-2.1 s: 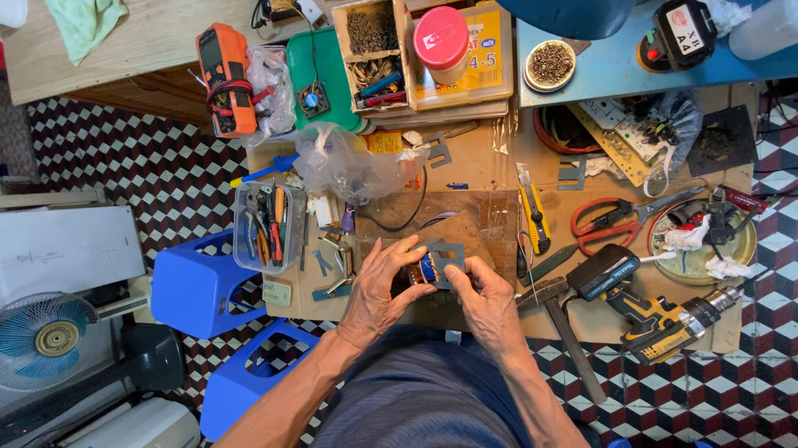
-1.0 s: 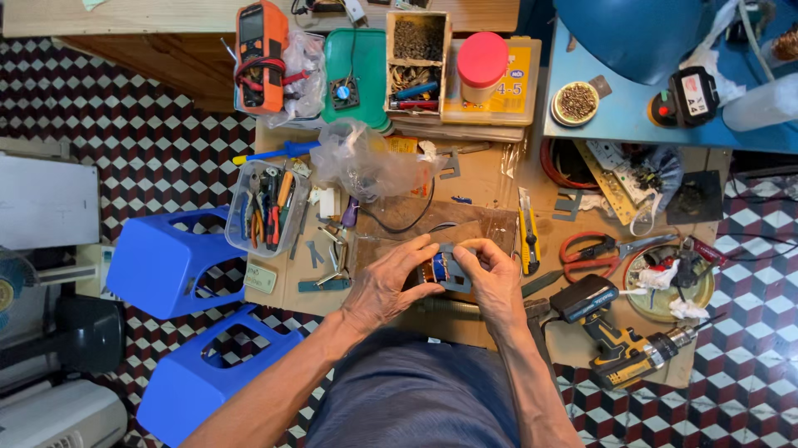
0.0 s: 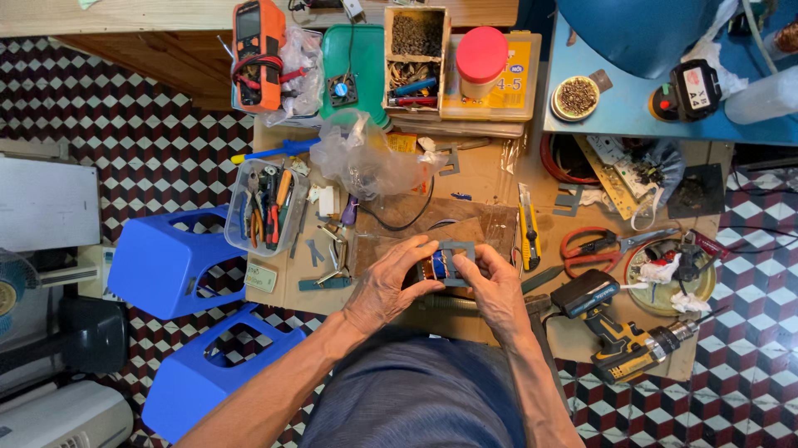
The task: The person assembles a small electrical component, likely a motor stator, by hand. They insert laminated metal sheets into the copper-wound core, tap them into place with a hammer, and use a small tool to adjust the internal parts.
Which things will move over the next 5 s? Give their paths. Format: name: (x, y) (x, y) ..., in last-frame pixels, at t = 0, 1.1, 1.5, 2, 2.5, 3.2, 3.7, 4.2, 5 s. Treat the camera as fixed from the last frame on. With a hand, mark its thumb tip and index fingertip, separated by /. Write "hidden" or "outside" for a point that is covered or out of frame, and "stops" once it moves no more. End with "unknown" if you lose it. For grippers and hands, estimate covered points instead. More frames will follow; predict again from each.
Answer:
hammer with dark handle: (545, 347) (545, 347) (545, 347) (545, 347) (545, 347) (545, 347) (559, 342) (499, 350) (436, 312)
left hand: (438, 289)/(433, 243) (437, 295)/(428, 239) (439, 293)/(429, 240) (438, 297)/(433, 234) (446, 294)/(446, 242) (447, 281)/(433, 231) (454, 288)/(443, 234) stops
right hand: (460, 259)/(457, 261) (472, 261)/(472, 268) (468, 263)/(470, 267) (467, 262)/(469, 268) (469, 267)/(471, 272) (569, 305)/(564, 301) (553, 344)/(571, 332) (502, 341)/(522, 321) (459, 312)/(469, 282)

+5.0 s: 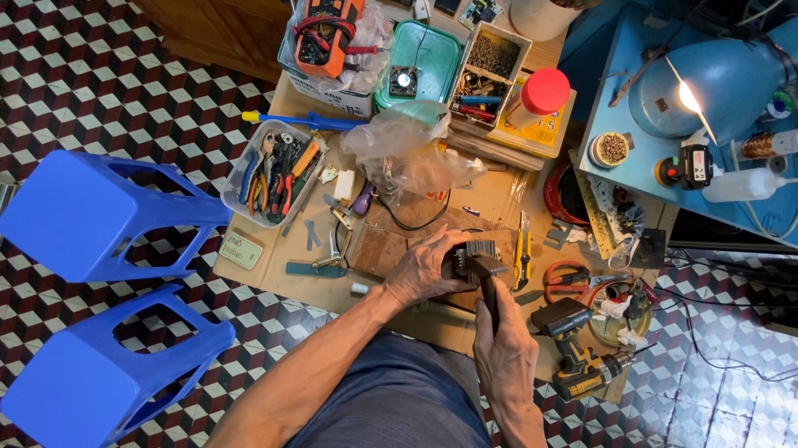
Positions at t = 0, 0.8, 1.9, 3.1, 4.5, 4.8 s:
hammer with dark handle: (490, 299) (485, 294) (505, 341) (499, 345) stops
left hand: (471, 285)/(468, 238) (473, 282)/(470, 236) (472, 287)/(470, 237) (464, 286)/(485, 267) (435, 265)/(438, 252) (450, 261)/(451, 247)
right hand: (482, 307)/(495, 281) (479, 299)/(490, 275) (532, 298)/(543, 293) (477, 280)/(484, 258) (462, 299)/(493, 271) (463, 296)/(492, 271)

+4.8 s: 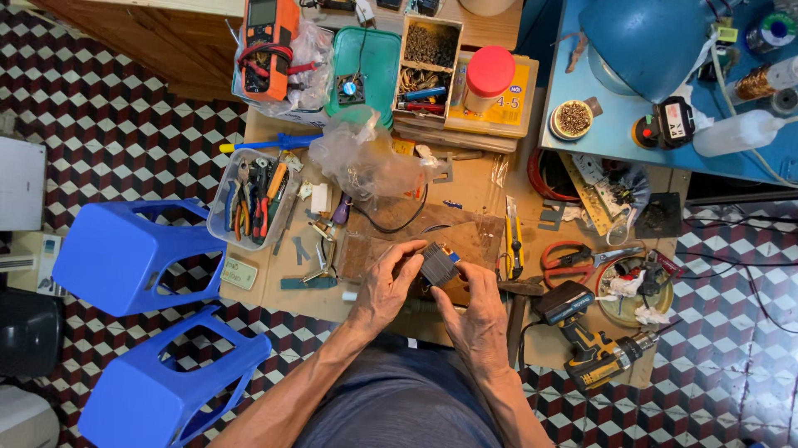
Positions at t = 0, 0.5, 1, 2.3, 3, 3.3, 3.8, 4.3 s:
small transformer with copper coil and laminated core: (436, 265) (440, 268) (437, 264) (446, 246) stops
left hand: (417, 259)/(420, 244) (427, 255)/(420, 236) (438, 267)/(423, 243) (423, 277)/(438, 220) (425, 262)/(440, 218) stops
right hand: (437, 293)/(460, 263) (431, 289)/(460, 253) (435, 282)/(460, 252) (449, 281)/(472, 240) stops

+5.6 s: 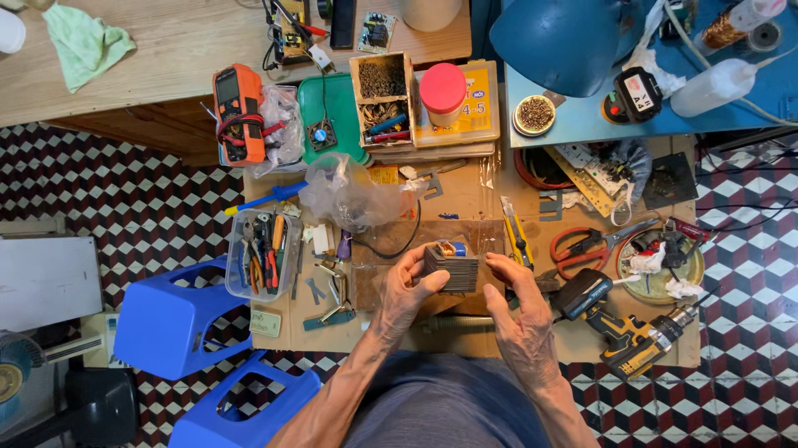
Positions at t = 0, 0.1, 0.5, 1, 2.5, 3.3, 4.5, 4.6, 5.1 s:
small transformer with copper coil and laminated core: (451, 268) (453, 270) (462, 271) (459, 273) (444, 281) (436, 281) stops
E-shaped steel lamination: (550, 205) (550, 205) (550, 205) (550, 205) (550, 205) (550, 205) (493, 260) (474, 269) (458, 279)
left hand: (444, 277)/(438, 246) (446, 281)/(439, 247) (465, 300)/(451, 241) (464, 301)/(449, 243) (410, 264)/(433, 283) (428, 254)/(419, 265) (440, 303)/(425, 254) (441, 307)/(427, 256) (442, 309)/(425, 264)
right hand: (490, 289)/(492, 259) (490, 292)/(493, 263) (480, 310)/(490, 277) (476, 309)/(478, 281) (471, 279)/(469, 263) (456, 305)/(444, 299) (499, 264)/(493, 259) (481, 275)/(474, 272) (467, 280)/(461, 275)

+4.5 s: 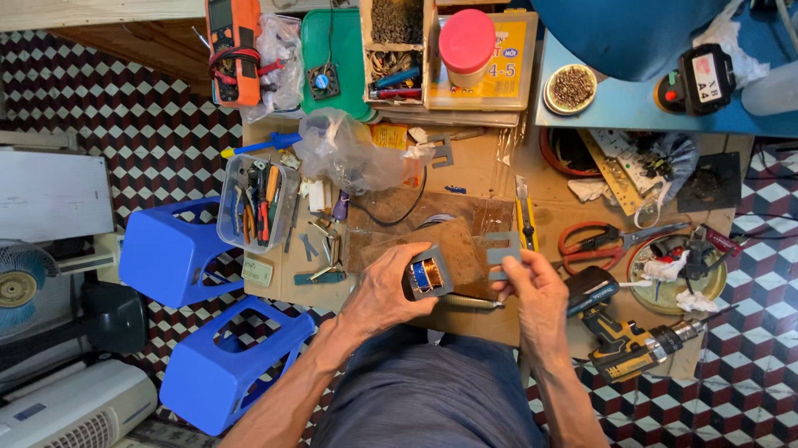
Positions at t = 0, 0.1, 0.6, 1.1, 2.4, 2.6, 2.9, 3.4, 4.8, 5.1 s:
E-shaped steel lamination: (504, 255) (480, 264) (460, 275) (456, 277) (485, 268) (482, 267) (483, 268) (487, 269) (478, 267) (480, 267)
right hand: (508, 261)/(504, 253) (486, 272)/(479, 265) (469, 274)/(464, 266) (463, 273)/(460, 267) (456, 266)/(451, 267) (454, 268)/(449, 269) (454, 269)/(449, 270) (455, 272)/(454, 272) (451, 266)/(446, 271) (452, 265)/(445, 271)

